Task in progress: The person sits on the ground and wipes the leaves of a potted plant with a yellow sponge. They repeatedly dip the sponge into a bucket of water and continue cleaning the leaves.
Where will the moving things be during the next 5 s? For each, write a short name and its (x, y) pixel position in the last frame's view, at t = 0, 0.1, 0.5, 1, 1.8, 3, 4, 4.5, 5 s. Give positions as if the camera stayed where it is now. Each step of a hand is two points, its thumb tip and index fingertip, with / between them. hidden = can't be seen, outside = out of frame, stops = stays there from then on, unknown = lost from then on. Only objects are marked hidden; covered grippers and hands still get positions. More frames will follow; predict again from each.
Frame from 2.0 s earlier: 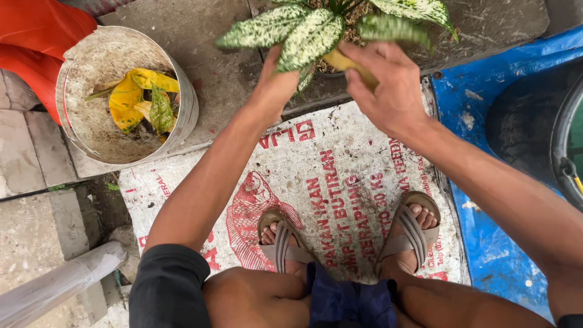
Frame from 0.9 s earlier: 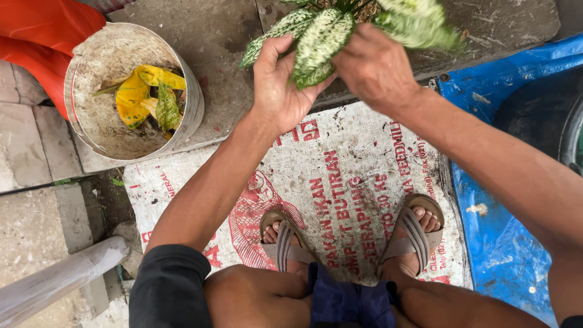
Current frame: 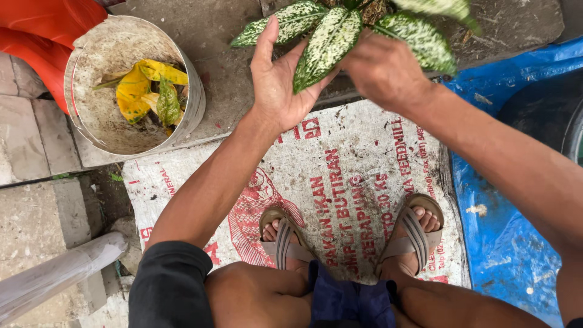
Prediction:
yellow sponge: hidden (322, 81) (345, 64) (332, 72) (309, 86) (396, 133) (397, 167) (349, 137) (347, 35)
left hand: (267, 24)/(329, 29) (272, 22)/(329, 28) (297, 37)/(325, 30) (275, 28)/(332, 37) (269, 32)/(321, 43) (315, 91)/(309, 63) (250, 70)/(254, 62) (303, 92)/(308, 82) (324, 63)/(328, 58)
right hand: (337, 63)/(330, 70) (348, 63)/(325, 72) (367, 54)/(360, 62) (357, 64)/(347, 68) (333, 75)/(314, 80) (419, 137)/(409, 124) (407, 168)/(399, 158) (356, 134)/(347, 131) (352, 39)/(355, 41)

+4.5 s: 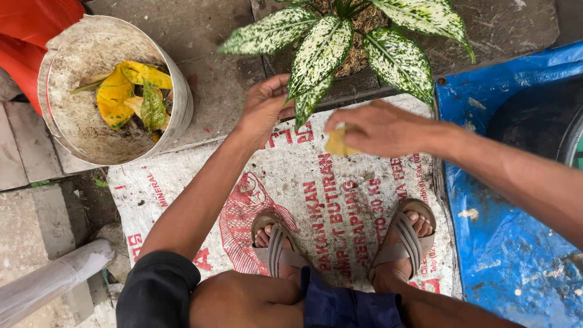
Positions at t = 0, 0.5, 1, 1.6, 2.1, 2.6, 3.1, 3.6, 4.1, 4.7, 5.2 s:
yellow sponge: (341, 142) (339, 38) hidden hidden hidden hidden (293, 100) (350, 146) (369, 129) hidden hidden
left hand: (294, 95)/(299, 84) (315, 66)/(319, 60) (311, 64)/(322, 55) (299, 68)/(317, 66) (281, 52)/(325, 61) (278, 54)/(313, 68) (280, 59)/(312, 76) (310, 103)/(306, 93) (316, 79)/(310, 79) (298, 32)/(306, 19) (291, 42)/(305, 34)
right hand: (349, 140)/(339, 136) (344, 43)/(347, 45) (342, 63)/(348, 67) (342, 78)/(348, 83) (333, 76)/(324, 85) (328, 87)/(312, 87) (318, 103)/(304, 103) (369, 151)/(358, 142) (380, 125)/(373, 113) (354, 40)/(352, 44) (359, 54)/(359, 67)

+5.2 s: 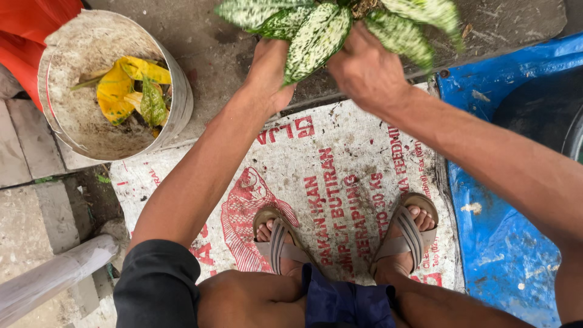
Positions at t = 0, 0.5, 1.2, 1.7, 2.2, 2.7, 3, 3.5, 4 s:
yellow sponge: hidden hidden hidden hidden hidden hidden (365, 90) (358, 136) (354, 162)
left hand: (288, 37)/(303, 29) (294, 28)/(307, 23) (297, 38)/(313, 27) (282, 27)/(312, 24) (271, 18)/(310, 17) (277, 27)/(315, 28) (289, 55)/(294, 40) (311, 87)/(309, 61) (310, 71)/(309, 60)
right hand: (358, 50)/(357, 62) (341, 67)/(347, 67) (338, 40)/(342, 46) (345, 58)/(349, 61) (341, 70)/(340, 72) (325, 91)/(313, 84) (391, 94)/(380, 80) (495, 136)/(491, 123) (358, 164)/(352, 159)

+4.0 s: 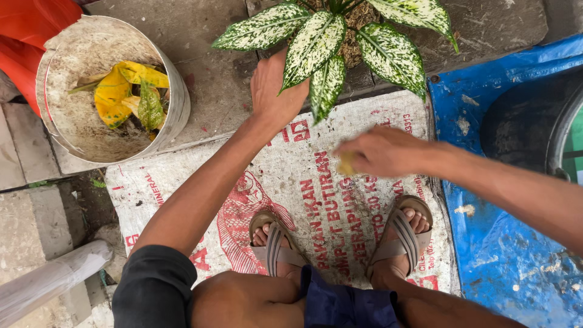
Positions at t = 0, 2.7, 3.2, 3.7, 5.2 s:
yellow sponge: (347, 161) hidden hidden hidden (444, 167)
left hand: (303, 72)/(301, 62) (335, 31)/outside (345, 6)/outside (330, 21)/(325, 9) (268, 46)/(275, 54)

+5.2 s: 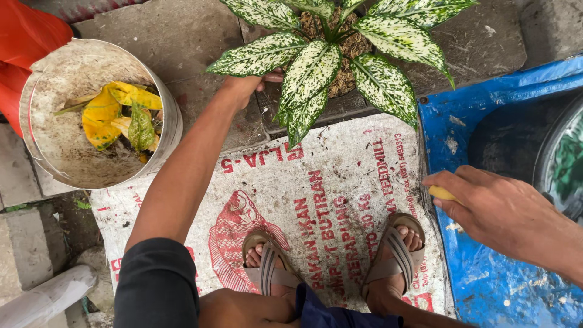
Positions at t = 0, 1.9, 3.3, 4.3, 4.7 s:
yellow sponge: (443, 193) hidden (323, 40) (311, 93) (316, 89)
potted plant with speckled leaves: (332, 49) (332, 35) stops
left hand: (268, 68)/(274, 75) (310, 51)/(326, 66) (329, 96)/(321, 61) (257, 77)/(314, 60) (261, 76)/(319, 56)
right hand: (443, 209)/(428, 183) outside (332, 49)/(324, 36) (327, 95)/(312, 90) (328, 98)/(314, 94)

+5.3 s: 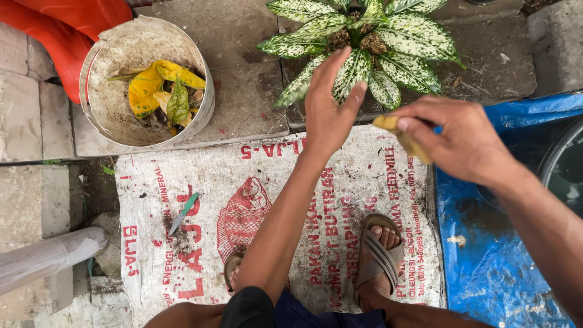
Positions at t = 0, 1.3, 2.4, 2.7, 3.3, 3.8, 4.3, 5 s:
yellow sponge: (404, 134) (353, 52) (331, 142) (438, 151) (431, 124) (418, 107) (417, 104) (416, 100)
left hand: (365, 84)/(346, 46) (324, 75)/(338, 66) (318, 60)/(325, 61) (339, 85)/(345, 74) (374, 101)/(381, 97) (386, 96)/(384, 96) (377, 85)/(384, 81) (367, 81)/(373, 85)
right hand: (402, 125)/(393, 118) (364, 66)/(353, 52) (358, 142)/(341, 134) (441, 134)/(427, 133) (419, 104)/(415, 98) (409, 88)/(416, 86) (409, 87)/(410, 91) (405, 83)/(409, 84)

